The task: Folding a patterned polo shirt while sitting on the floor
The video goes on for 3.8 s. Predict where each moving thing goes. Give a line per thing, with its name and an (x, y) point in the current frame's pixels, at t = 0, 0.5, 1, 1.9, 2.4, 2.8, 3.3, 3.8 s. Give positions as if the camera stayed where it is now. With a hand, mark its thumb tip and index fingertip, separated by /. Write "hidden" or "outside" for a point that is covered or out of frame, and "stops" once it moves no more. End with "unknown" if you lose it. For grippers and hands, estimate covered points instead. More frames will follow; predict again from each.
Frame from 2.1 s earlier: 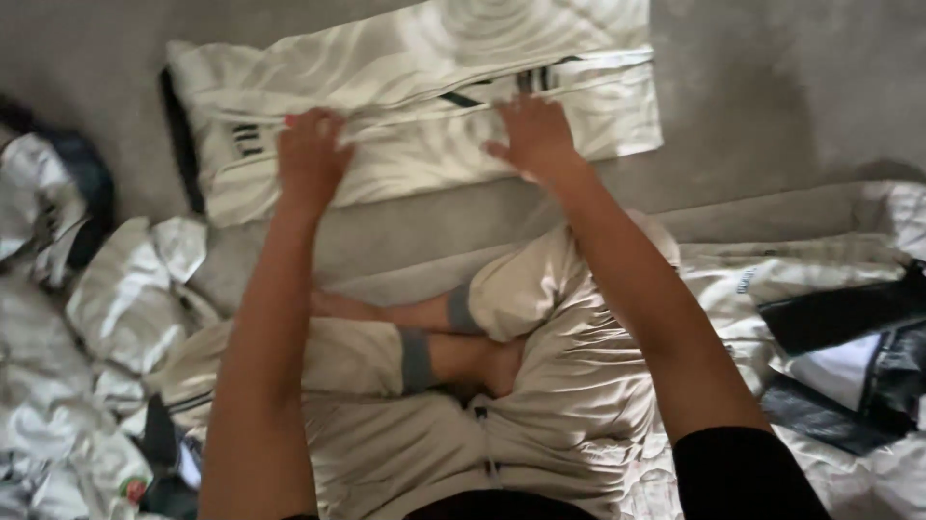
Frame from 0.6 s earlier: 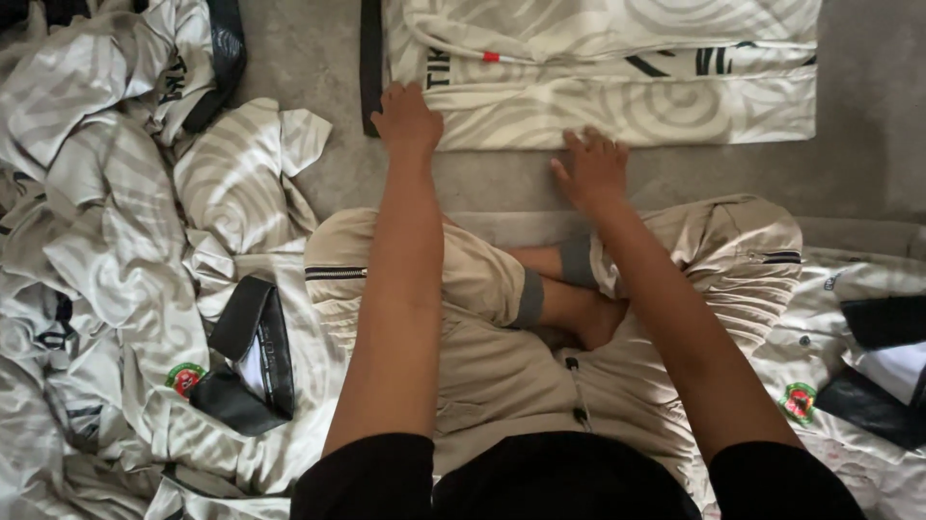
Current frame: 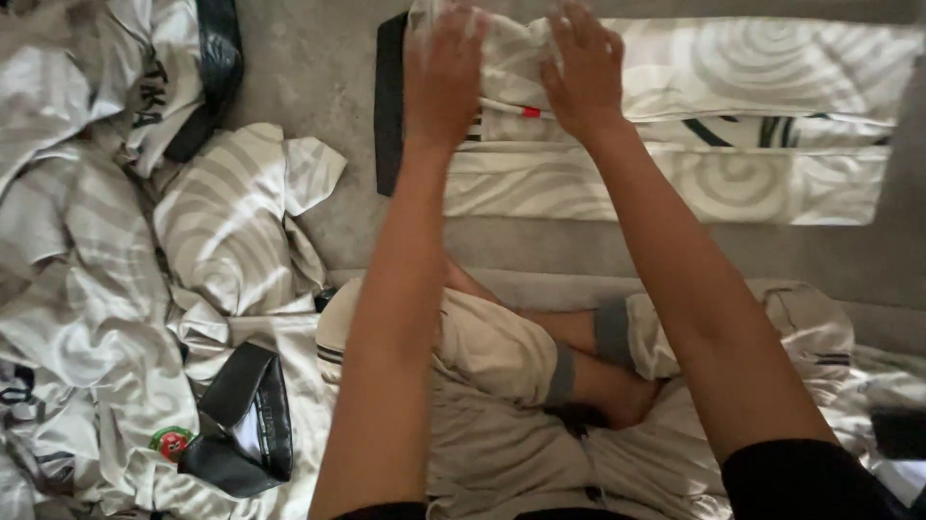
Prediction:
cream patterned polo shirt with black collar: (644, 123) (646, 134) (646, 134) (646, 134) (686, 131) (677, 129) (597, 114) (588, 123)
left hand: (475, 51)/(483, 14) (514, 75)/(497, 24) (602, 154)/(590, 101) (726, 136)/(727, 108) unknown
right hand: (550, 54)/(551, 16) (628, 83)/(648, 38) (693, 179)/(731, 134) (814, 196)/(845, 196) (805, 194)/(814, 191) (805, 193)/(801, 184) (715, 173)/(727, 139) (727, 196)/(729, 194)

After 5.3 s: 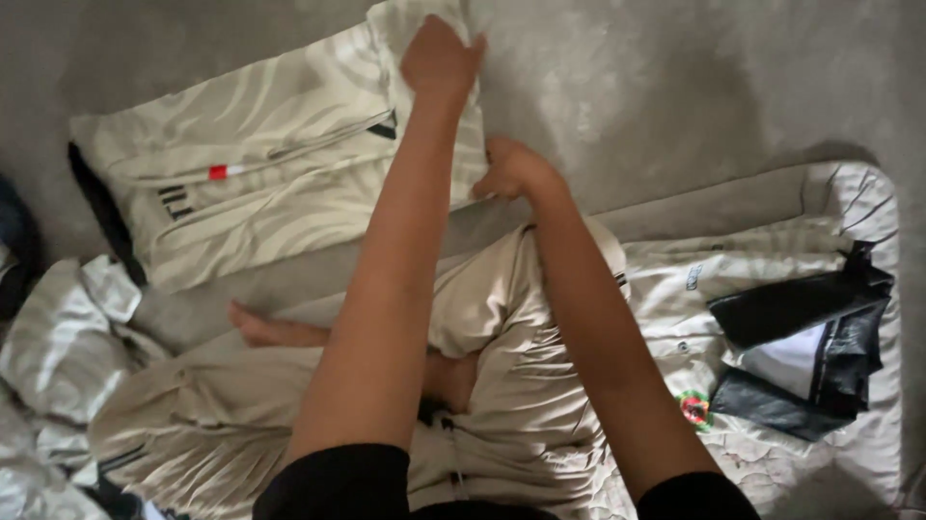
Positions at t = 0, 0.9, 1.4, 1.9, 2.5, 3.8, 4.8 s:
cream patterned polo shirt with black collar: (289, 152) (323, 138) (319, 148) (329, 145) (358, 168) (343, 145) (349, 148)
left hand: (483, 31)/(439, 32) (244, 70)/(243, 80) (288, 214)/(246, 212) (296, 205)/(285, 206) (293, 201)/(286, 205) (225, 121)/(222, 113) (237, 130)/(243, 149)
right hand: (475, 197)/(480, 180) (356, 253)/(347, 204) (423, 177)/(451, 134) (420, 180)/(434, 153) (448, 180)/(473, 151) (393, 52)/(391, 49) (405, 71)/(415, 61)

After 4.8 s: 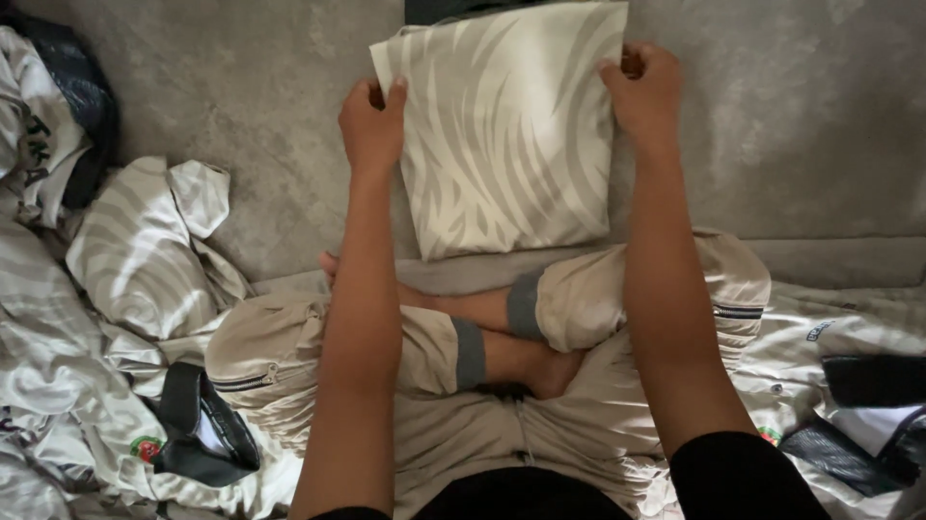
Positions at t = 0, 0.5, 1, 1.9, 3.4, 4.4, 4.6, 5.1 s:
cream patterned polo shirt with black collar: (503, 127) (503, 122) (501, 117) (504, 112) (509, 161) (510, 151) stops
left hand: (397, 80)/(393, 101) (399, 75)/(397, 92) (395, 77)/(395, 98) (405, 81)/(407, 56) (434, 244)/(428, 241) (435, 213)/(419, 238) (438, 213)/(418, 231) (435, 226)/(424, 225)
right hand: (602, 60)/(612, 50) (600, 63)/(604, 75) (599, 58)/(596, 71) (602, 68)/(611, 81) (598, 221)/(601, 209) (594, 197)/(611, 198) (591, 197)/(607, 193) (591, 194)/(601, 191)

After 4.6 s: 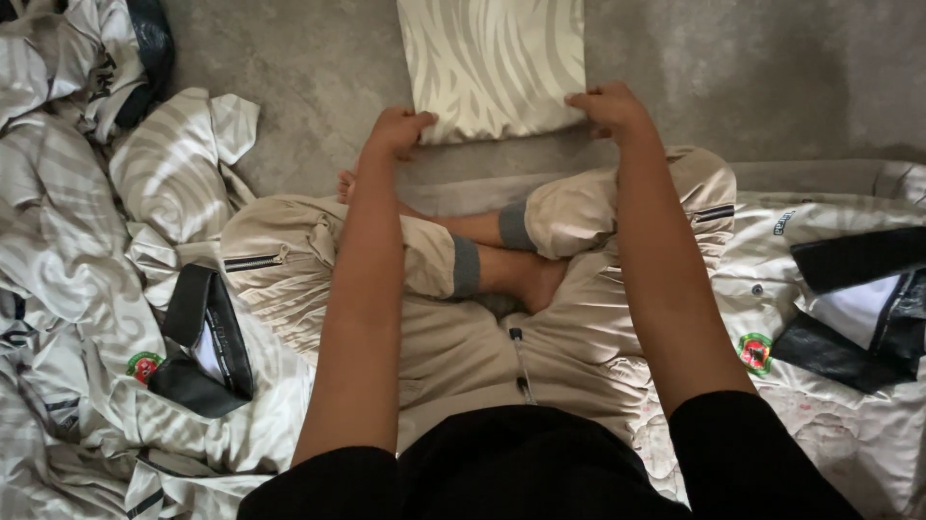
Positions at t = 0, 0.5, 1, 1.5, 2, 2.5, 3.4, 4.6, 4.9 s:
cream patterned polo shirt with black collar: (495, 56) (497, 59) (496, 64) (496, 68) (498, 74) (495, 81) (490, 46) (488, 49) (491, 41)
left hand: (436, 114)/(418, 128) (433, 131)/(423, 130) (434, 128)/(427, 129) (430, 112)/(426, 116) (431, 101)/(425, 114) (425, 115)/(420, 112) outside (423, 12)/outside outside
right hand: (566, 97)/(581, 104) (568, 109)/(577, 110) (565, 106)/(576, 104) (563, 103)/(572, 102) (565, 86)/(586, 102) (566, 103)/(573, 102) outside outside outside

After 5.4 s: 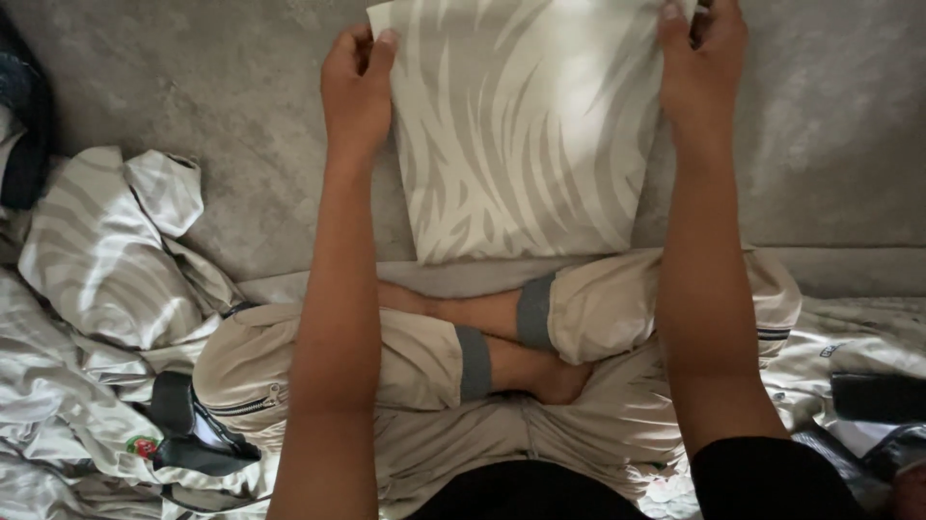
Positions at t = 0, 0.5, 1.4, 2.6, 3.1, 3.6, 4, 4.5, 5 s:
cream patterned polo shirt with black collar: (527, 118) (523, 115) (525, 105) (532, 160) (533, 184) (532, 146) (537, 129) stops
left hand: (385, 33)/(390, 32) (395, 35)/outside (399, 69)/(394, 88) (432, 227)/(412, 246) (432, 263)/(410, 265) (419, 249)/(397, 234) (485, 213)/(473, 186) (520, 211)/(520, 184) (624, 117)/(607, 68)
right hand: (674, 2)/outside (650, 22)/outside (651, 42)/(651, 47) (621, 168)/(634, 164) (618, 229)/(630, 222) (620, 217)/(639, 196) (643, 145)/(657, 129) (640, 128)/(636, 113) (637, 124)/(648, 75)

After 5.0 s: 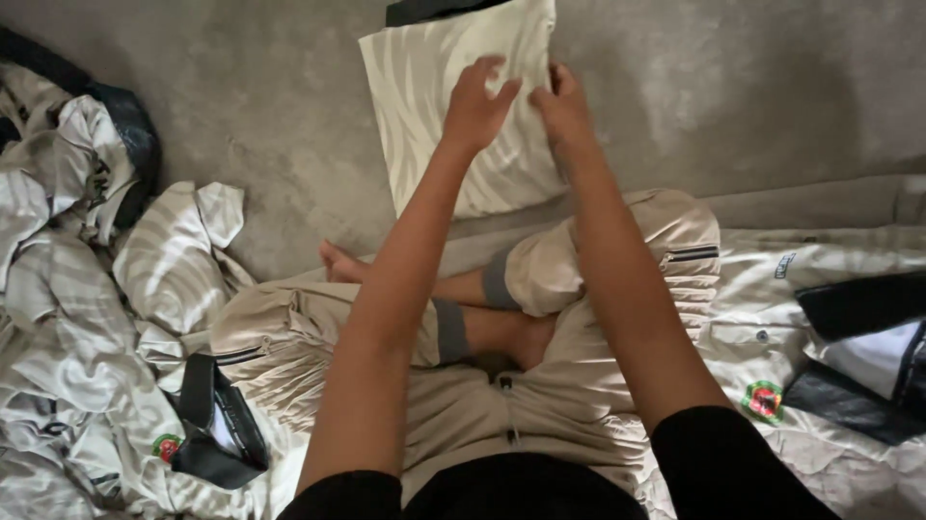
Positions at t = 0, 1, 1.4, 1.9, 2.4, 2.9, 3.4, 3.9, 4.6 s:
left hand: (515, 83)/(503, 63) (364, 37)/(377, 32) (397, 151)/(392, 152) (370, 115)/(372, 116) (373, 70)/(374, 75) (373, 64)/(364, 59) (366, 61)/(362, 54) (374, 65)/(372, 69) (369, 61)/(370, 66)
right hand: (532, 93)/(533, 65) (539, 73)/(532, 78) (546, 128)/(557, 102) (547, 83)/(557, 65) (524, 26)/(531, 19) (532, 16)/(536, 11) (535, 16)/(530, 17) (533, 27)/(544, 27) (524, 23)/(528, 33)

